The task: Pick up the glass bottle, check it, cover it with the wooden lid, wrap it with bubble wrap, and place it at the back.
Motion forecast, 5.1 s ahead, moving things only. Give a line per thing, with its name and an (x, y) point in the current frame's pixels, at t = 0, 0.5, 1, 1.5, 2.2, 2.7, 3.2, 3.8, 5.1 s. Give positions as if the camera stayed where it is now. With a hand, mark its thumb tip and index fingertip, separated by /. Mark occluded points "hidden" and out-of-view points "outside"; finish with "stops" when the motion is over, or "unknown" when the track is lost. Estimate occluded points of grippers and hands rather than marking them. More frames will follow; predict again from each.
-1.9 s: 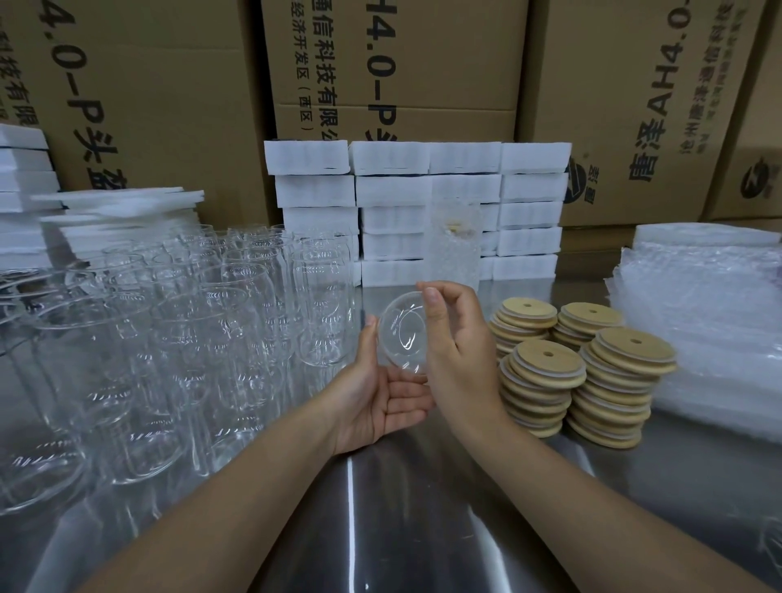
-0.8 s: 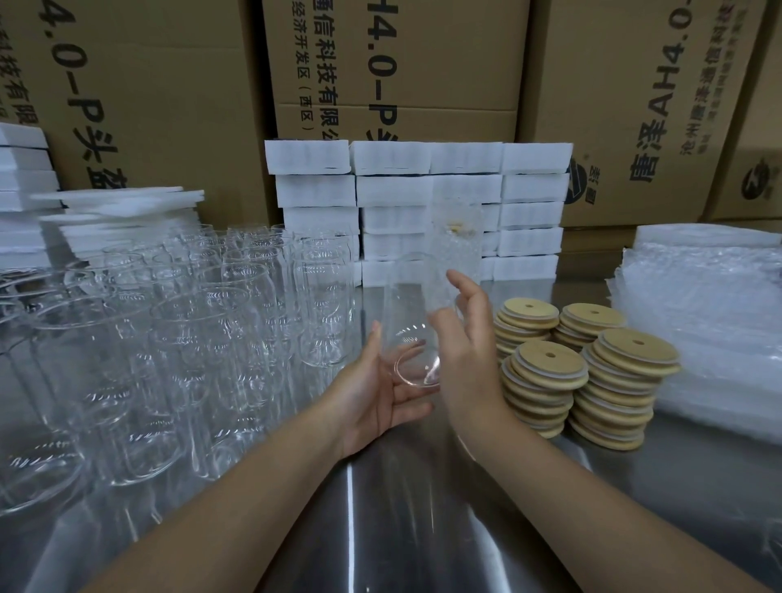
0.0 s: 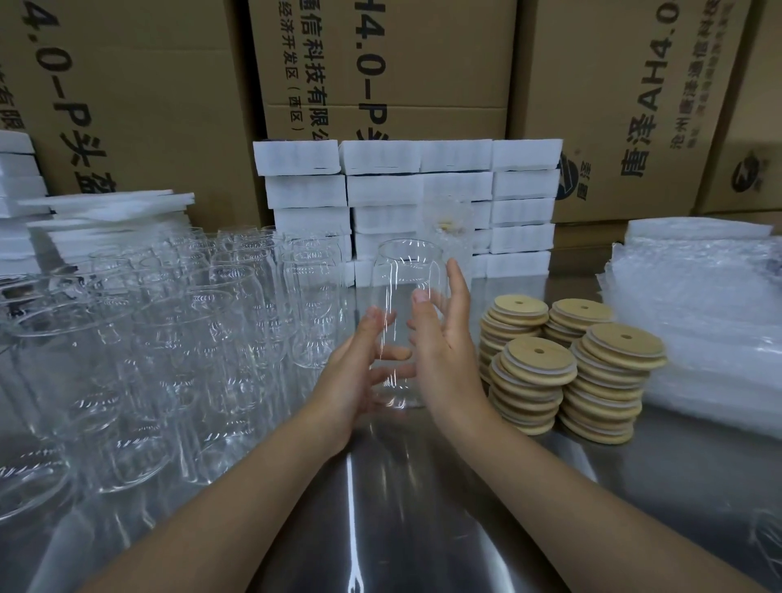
clear glass bottle: (407, 322) (409, 320) (411, 318) (408, 314) (407, 308) (385, 328) (393, 331) (404, 337) (425, 351)
round wooden lid: (539, 357) (539, 357) (539, 357) (539, 357) (539, 357) (533, 355) (528, 354) (493, 249) (437, 275)
left hand: (375, 310)/(403, 309) (403, 305)/(401, 318) (388, 320)/(392, 296) (369, 306)/(400, 297) (365, 309)/(419, 321) (344, 307)/(393, 319) (366, 314)/(408, 327) (427, 357)/(397, 317) (449, 380)/(417, 325)
right hand: (414, 291)/(445, 252) (397, 294)/(450, 252) (392, 296)/(454, 246) (389, 301)/(446, 250) (396, 292)/(433, 253) (408, 276)/(410, 257) (496, 372)/(506, 328) (485, 217)/(503, 201) (416, 272)/(408, 249)

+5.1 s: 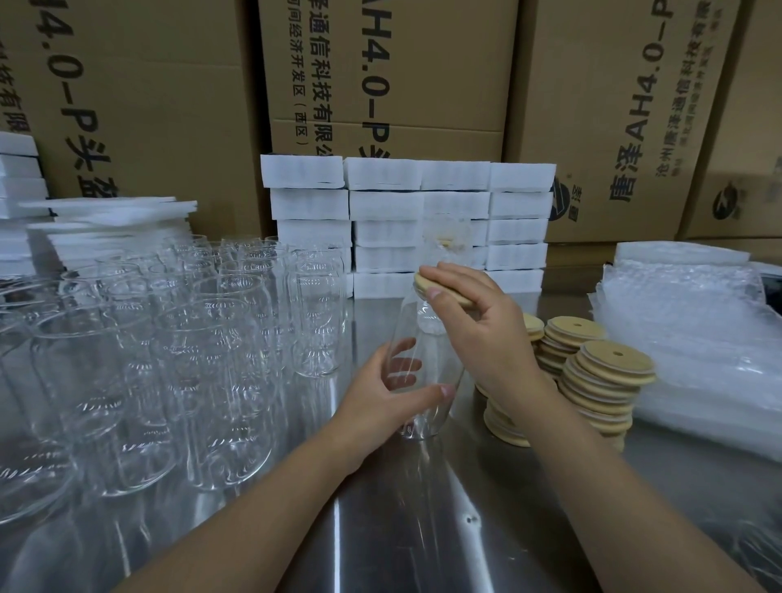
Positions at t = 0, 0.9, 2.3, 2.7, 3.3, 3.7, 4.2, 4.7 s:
clear glass bottle: (428, 363) (427, 360) (390, 324) (355, 296) (353, 300) (354, 304) stops
round wooden lid: (444, 291) (437, 284) (383, 247) (340, 217) (337, 222) (342, 226) stops
bubble wrap bag: (687, 313) (687, 313) (560, 246) (440, 365) (417, 379) (419, 368) stops
left hand: (452, 391)/(419, 338) (441, 378)/(417, 336) (424, 341)/(380, 303) (402, 311)/(341, 277) (397, 311)/(335, 279) (400, 315)/(340, 283) stops
right hand: (423, 287)/(417, 266) (662, 300)/(691, 294) (497, 245)/(492, 230) (394, 368)/(378, 353) (398, 398)/(401, 405) (383, 416)/(386, 405) (384, 424)/(384, 396) (387, 431)/(379, 395)

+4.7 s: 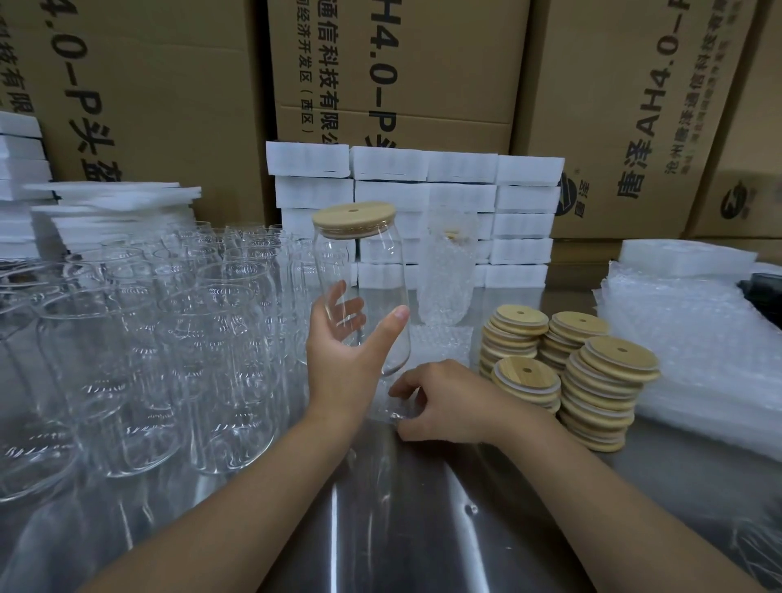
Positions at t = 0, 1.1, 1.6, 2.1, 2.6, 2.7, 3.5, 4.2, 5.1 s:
clear glass bottle: (362, 297) (360, 298) (347, 291) (345, 291) (350, 291) (350, 291) (369, 304) (414, 321) (438, 303)
round wooden lid: (354, 218) (349, 219) (335, 211) (331, 211) (335, 211) (335, 211) (345, 226) (428, 253) (479, 247)
bubble wrap bag: (423, 361) (429, 356) (425, 359) (421, 370) (418, 376) (419, 376) (418, 362) (412, 355) (416, 336)
left hand: (404, 309)/(350, 277) (403, 309)/(347, 278) (395, 302)/(325, 269) (392, 299)/(328, 271) (396, 300)/(333, 270) (396, 300)/(335, 271) (407, 310)/(365, 285) (386, 310)/(386, 288) (370, 327)/(377, 333)
right hand: (389, 420)/(381, 385) (402, 382)/(390, 372) (392, 385)/(401, 363) (405, 365)/(400, 379) (403, 385)/(396, 384) (401, 384)/(393, 380) (395, 389)/(401, 328) (371, 356)/(417, 312) (396, 328)/(447, 300)

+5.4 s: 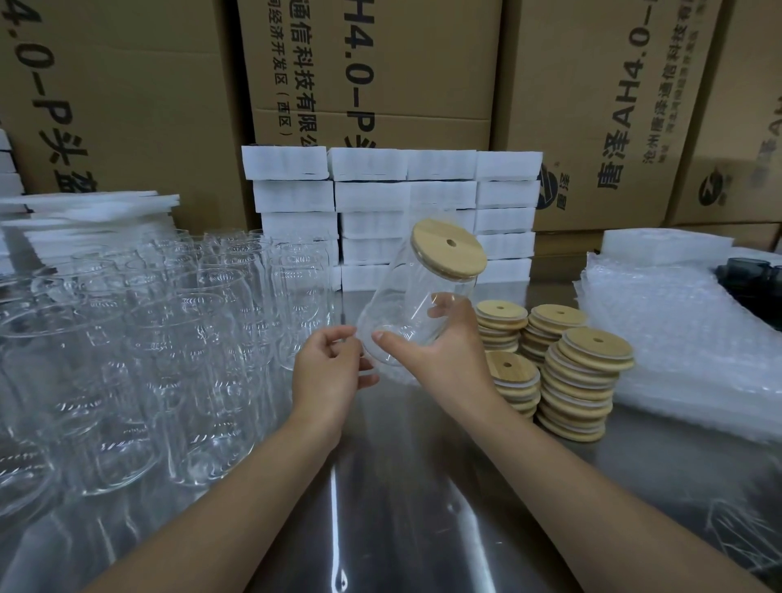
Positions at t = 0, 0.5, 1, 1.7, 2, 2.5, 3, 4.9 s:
clear glass bottle: (418, 306) (415, 306) (413, 306) (349, 337) (354, 345) (417, 320) (391, 331) (473, 273)
round wooden lid: (447, 248) (443, 238) (451, 248) (328, 279) (333, 287) (435, 258) (413, 280) (478, 237)
bubble wrap bag: (397, 336) (391, 343) (389, 328) (368, 361) (363, 357) (409, 320) (390, 329) (475, 265)
left hand: (350, 343)/(355, 328) (389, 329)/(367, 282) (412, 377)/(367, 281) (385, 326)/(296, 271) (354, 310)/(285, 263) (438, 391)/(366, 290) (424, 379)/(373, 296) (419, 405)/(411, 393)
right hand: (375, 332)/(429, 295) (373, 322)/(420, 306) (373, 323)/(408, 302) (397, 330)/(388, 313) (347, 402)/(366, 314) (388, 311)/(449, 261) (380, 326)/(391, 248) (279, 251)/(259, 225)

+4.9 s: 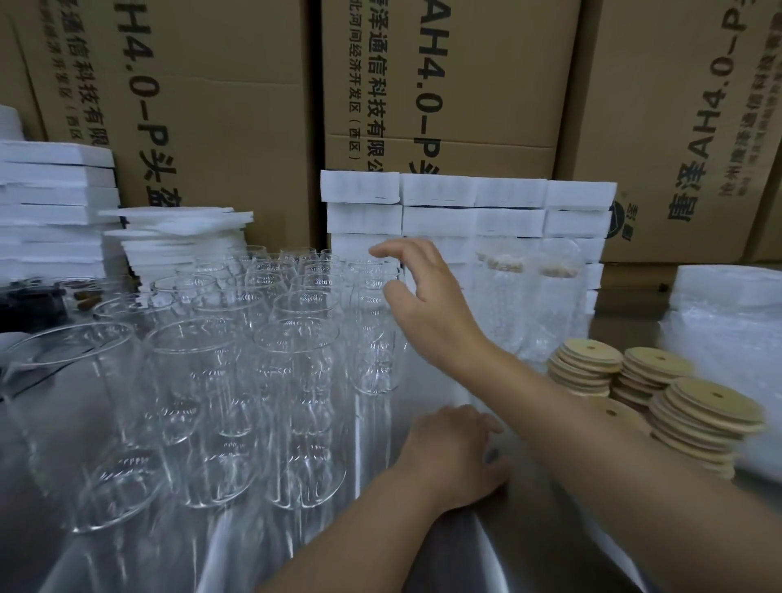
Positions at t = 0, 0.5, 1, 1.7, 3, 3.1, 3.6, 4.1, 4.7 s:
clear glass bottle: (302, 413) (320, 416) (496, 328) (461, 362) (459, 360) (458, 358) (445, 360) (457, 369) (465, 366)
right hand: (385, 280)/(364, 253) (326, 411)/(379, 394) (504, 336)/(541, 332) (460, 374)/(494, 311) (506, 331)/(494, 323) (505, 338)/(492, 317) (478, 388)/(466, 312) (436, 398)/(479, 338) (517, 334)/(497, 332)

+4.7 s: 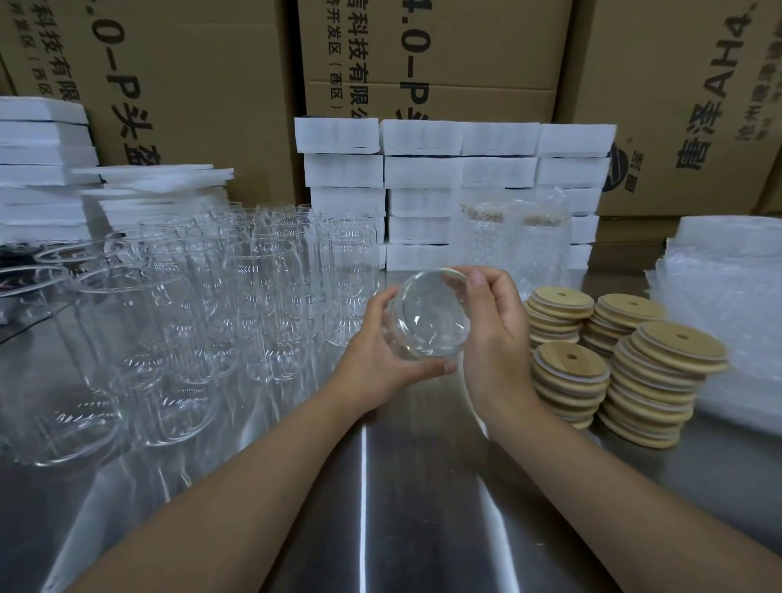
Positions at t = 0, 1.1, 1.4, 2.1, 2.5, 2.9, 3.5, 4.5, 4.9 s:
clear glass bottle: (429, 314) (425, 315) (430, 315) (441, 317) (443, 318) (442, 319) (434, 315) (444, 307) (443, 307)
left hand: (457, 372)/(413, 288) (392, 295)/(449, 327) (396, 302)/(457, 336) (399, 294)/(451, 338) (401, 295)/(450, 346) (402, 296)/(451, 346) (418, 291)/(439, 294) (455, 317)/(433, 290) (432, 302)/(420, 277)
right hand: (470, 274)/(451, 273) (399, 315)/(428, 262) (393, 320)/(433, 264) (416, 294)/(443, 271) (430, 284)/(446, 274) (448, 274)/(448, 276) (439, 285)/(458, 252) (447, 278)/(483, 245) (439, 278)/(486, 240)

